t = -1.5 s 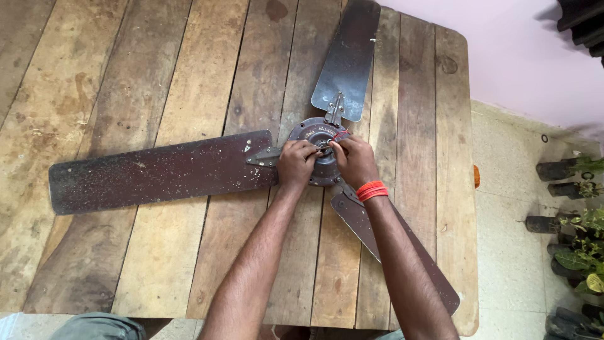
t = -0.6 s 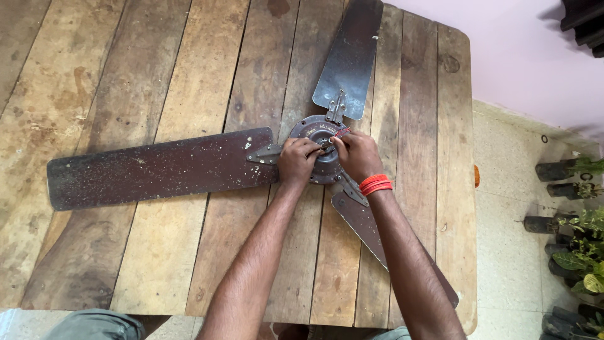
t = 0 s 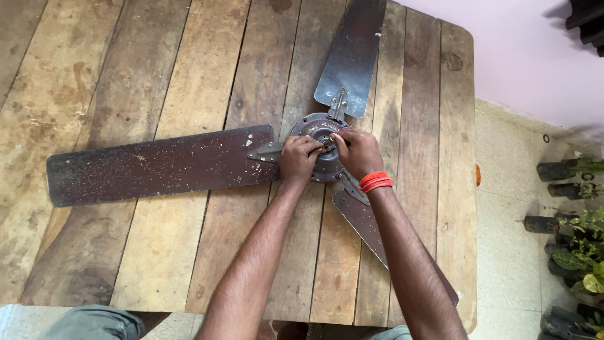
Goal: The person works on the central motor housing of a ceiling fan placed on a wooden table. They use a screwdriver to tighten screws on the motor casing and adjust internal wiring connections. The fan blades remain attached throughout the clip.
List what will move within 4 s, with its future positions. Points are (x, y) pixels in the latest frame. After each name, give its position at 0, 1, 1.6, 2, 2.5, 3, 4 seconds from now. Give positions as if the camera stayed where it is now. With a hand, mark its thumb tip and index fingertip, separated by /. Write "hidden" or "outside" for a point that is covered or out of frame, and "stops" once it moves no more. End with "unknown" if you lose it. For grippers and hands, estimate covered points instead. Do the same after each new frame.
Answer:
right hand: (334, 134)/(343, 144) (326, 146)/(335, 147) (328, 133)/(337, 147) (334, 145)/(331, 144) (329, 143)/(337, 143) (334, 149)/(338, 150) (341, 151)/(341, 147)

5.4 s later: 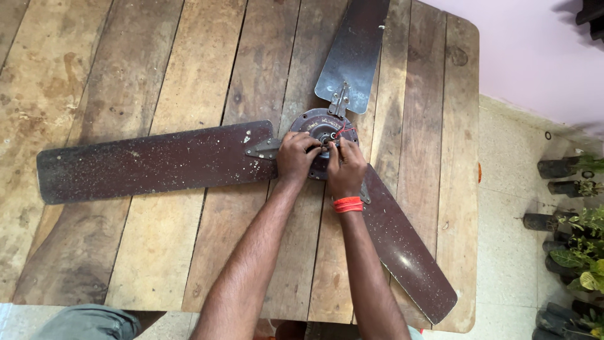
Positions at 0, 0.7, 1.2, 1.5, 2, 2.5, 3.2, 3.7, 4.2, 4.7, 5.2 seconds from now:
thin metal pin: (327, 147) (335, 146) (340, 145) (333, 146) (331, 144) hidden hidden (327, 144) stops
right hand: (333, 144)/(341, 135) (327, 138)/(333, 151) (349, 148)/(349, 150) (341, 148)/(344, 141) (335, 146)/(340, 135) (333, 144)/(335, 136) (328, 131)/(338, 149) (331, 140)/(333, 132) (323, 139)/(333, 141) (321, 134)/(337, 149) (330, 140)/(332, 135)

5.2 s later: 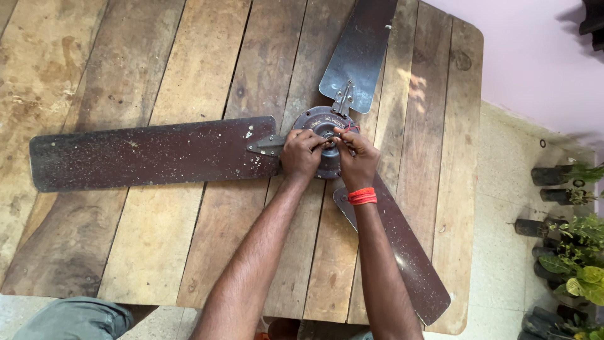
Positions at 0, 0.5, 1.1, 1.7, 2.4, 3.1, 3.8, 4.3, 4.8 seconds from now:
right hand: (336, 137)/(339, 132) (328, 135)/(334, 130) (333, 138)/(338, 133) (327, 129)/(346, 145) (339, 138)/(331, 137) (320, 140)/(337, 140) (329, 144)/(330, 142) (328, 137)/(345, 147) (335, 147)/(328, 141)

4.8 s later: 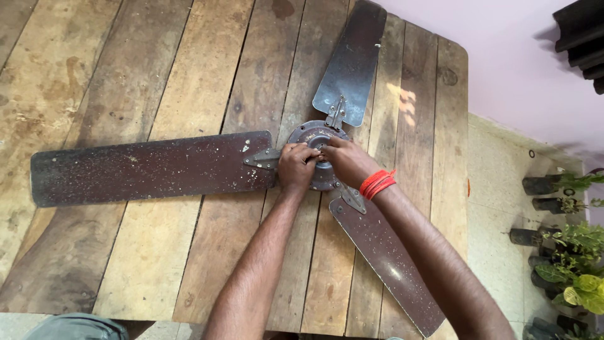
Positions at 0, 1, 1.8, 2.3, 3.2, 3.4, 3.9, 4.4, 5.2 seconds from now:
thin metal pin: hidden hidden hidden (322, 156) (322, 151) (322, 153) (324, 155) (308, 200) (311, 202)
right hand: (329, 158)/(322, 153) (322, 145)/(344, 160) (322, 145)/(334, 160) (324, 161)/(337, 159) (326, 157)/(332, 158) (327, 159)/(332, 159) (331, 163)/(333, 171) (314, 210)/(312, 207) (316, 210)/(315, 206)

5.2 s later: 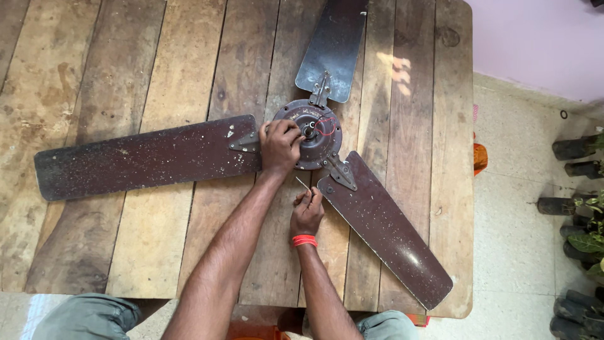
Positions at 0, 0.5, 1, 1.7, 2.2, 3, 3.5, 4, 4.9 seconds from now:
thin metal pin: (303, 184) (304, 184) (304, 185) (310, 188) (316, 166) (327, 125) (324, 124) (321, 120) (326, 120)
left hand: (302, 137)/(300, 134) (304, 138)/(295, 136) (298, 137)/(299, 133) (314, 175)/(301, 142) (314, 176)/(302, 143) stops
right hand: (308, 191)/(309, 188) (309, 192)/(308, 189) (309, 193)/(309, 190) (311, 193)/(313, 188) (333, 147)/(340, 139) (325, 128)/(330, 116) (319, 129)/(325, 122) (327, 128)/(323, 118) (332, 131)/(329, 127)

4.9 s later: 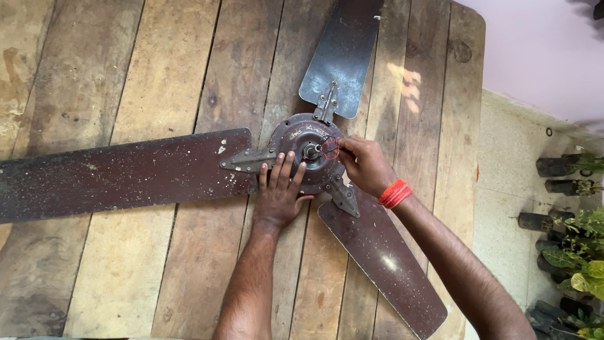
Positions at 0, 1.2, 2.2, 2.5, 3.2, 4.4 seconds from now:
thin metal pin: (333, 140) (330, 137) (322, 143) (325, 156) (323, 147) (328, 150)
right hand: (339, 153)/(336, 148) (338, 153)/(338, 148) (325, 161)/(339, 154) (324, 163)/(343, 158) (326, 147)/(334, 153) (333, 149)/(336, 135)

